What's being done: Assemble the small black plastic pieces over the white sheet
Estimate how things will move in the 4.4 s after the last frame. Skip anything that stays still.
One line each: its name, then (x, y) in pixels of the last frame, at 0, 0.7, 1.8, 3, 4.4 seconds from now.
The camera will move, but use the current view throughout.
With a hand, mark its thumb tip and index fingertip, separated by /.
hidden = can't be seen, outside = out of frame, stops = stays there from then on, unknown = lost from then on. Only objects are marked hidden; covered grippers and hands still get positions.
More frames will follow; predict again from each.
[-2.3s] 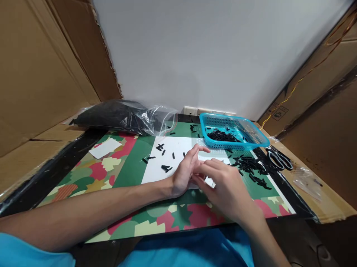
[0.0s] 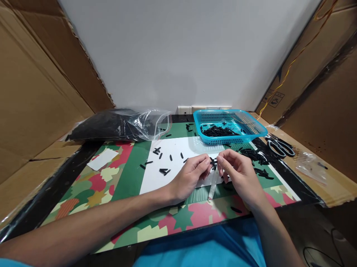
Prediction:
left hand: (212, 158)/(207, 174) (211, 157)/(206, 172) (210, 158)/(207, 171) (212, 162)/(208, 173) (214, 161)/(214, 161)
right hand: (218, 156)/(217, 165) (216, 159)/(215, 168) (217, 167)/(213, 169) (225, 166)/(223, 173) (213, 172)/(214, 171)

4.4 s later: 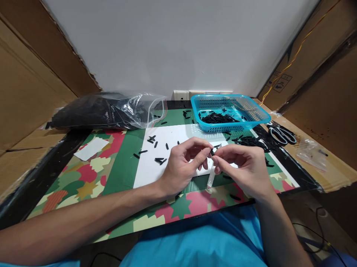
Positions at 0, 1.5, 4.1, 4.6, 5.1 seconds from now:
left hand: (213, 151)/(212, 150) (216, 159)/(216, 144) unknown
right hand: (211, 162)/(212, 161) (215, 154)/(209, 159) (236, 155)/(226, 156) (238, 150)/(229, 154) (235, 152)/(227, 156)

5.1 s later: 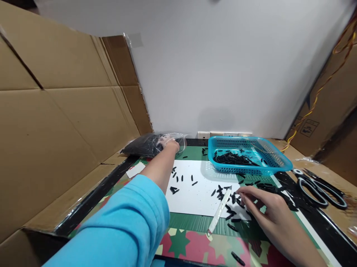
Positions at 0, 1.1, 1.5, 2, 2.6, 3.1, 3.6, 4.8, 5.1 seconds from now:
handful of black plastic pieces: hidden hidden hidden hidden hidden (181, 151) (186, 176) (161, 164) (162, 164)
left hand: (180, 144)/(176, 140) (183, 149)/(179, 145) (182, 149)/(179, 144) (187, 151)/(184, 146) (193, 148)/(189, 145) (198, 142)/(191, 148) (197, 153)/(192, 162) (167, 146)/(164, 154) (168, 145)/(164, 155)
right hand: (242, 195)/(237, 198) (244, 194)/(238, 197) (245, 193)/(240, 195) (249, 192)/(244, 193) (262, 198)/(254, 196) (235, 189)/(228, 192) (203, 189)/(212, 191) (187, 195)/(185, 198) (174, 196)/(171, 195)

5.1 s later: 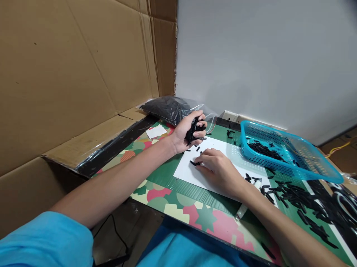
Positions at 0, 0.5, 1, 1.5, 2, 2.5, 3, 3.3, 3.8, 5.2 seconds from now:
handful of black plastic pieces: (194, 131) (193, 131) (190, 127) (192, 131) (211, 158) (213, 161) (213, 162) (198, 133) (196, 133) (201, 140)
small black plastic piece: hidden hidden (194, 145) (208, 160) (233, 157) (237, 153) (235, 151) hidden hidden hidden
small black plastic piece: hidden hidden (203, 167) (203, 167) (203, 167) (203, 167) (203, 167) (203, 167) (204, 166) (223, 157)
left hand: (206, 110)/(200, 120) (204, 110)/(198, 120) (200, 108)/(194, 117) (205, 111)/(198, 121) (236, 140)/(222, 152) (238, 146)/(224, 155) (237, 144)/(224, 153) (214, 118)/(205, 124) (212, 119)/(203, 124) (222, 127)/(209, 134)
right hand: (198, 167)/(194, 165) (208, 159)/(203, 159) (195, 154)/(191, 155) (213, 163)/(211, 163) (236, 163)/(240, 158) (241, 158)/(244, 153) (238, 157)/(238, 155) (221, 161)/(217, 162) (208, 165)/(205, 166) (229, 157)/(230, 157)

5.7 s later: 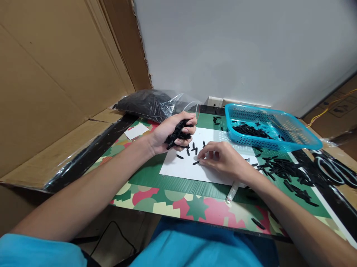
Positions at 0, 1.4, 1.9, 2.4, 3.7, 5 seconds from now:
handful of black plastic pieces: (178, 133) (177, 133) (175, 133) (179, 139) (191, 154) (187, 139)
small black plastic piece: (180, 156) (180, 156) (177, 159) (206, 155) (220, 140) hidden
small black plastic piece: (196, 162) (189, 164) stops
left hand: (199, 116)/(186, 125) (197, 115)/(186, 124) (192, 111)/(182, 123) (198, 117)/(189, 130) (217, 136)/(202, 146) (205, 117)/(194, 127)
right hand: (201, 160)/(197, 162) (204, 156)/(200, 159) (185, 159)/(183, 161) (211, 156)/(212, 159) (225, 141)/(225, 148) (202, 156)/(201, 159)

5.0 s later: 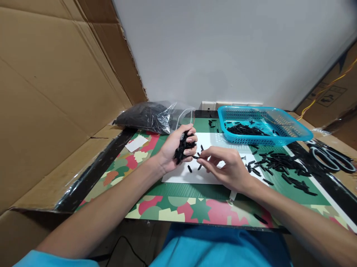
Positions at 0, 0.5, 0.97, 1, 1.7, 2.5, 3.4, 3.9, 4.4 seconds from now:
handful of black plastic pieces: (184, 147) (188, 158) (190, 163) (190, 164) (191, 161) (192, 160) (191, 160) (193, 163) (195, 165)
small black plastic piece: (196, 157) (211, 144) (210, 146) (210, 146) (210, 143) (210, 144) (218, 140) hidden hidden
left hand: (197, 124)/(189, 135) (208, 134)/(199, 147) (212, 139)/(201, 151) (212, 139)/(201, 151) (209, 137)/(200, 150) (210, 137)/(201, 149) (209, 136)/(200, 149) (211, 139)/(204, 153) (212, 139)/(206, 154)
right hand: (199, 161)/(199, 164) (215, 149)/(216, 152) (214, 151)/(214, 151) (214, 151)/(214, 151) (216, 148)/(213, 148) (216, 148)/(214, 150) (224, 144)/(225, 149) (220, 144)/(221, 140) (216, 151)/(211, 151)

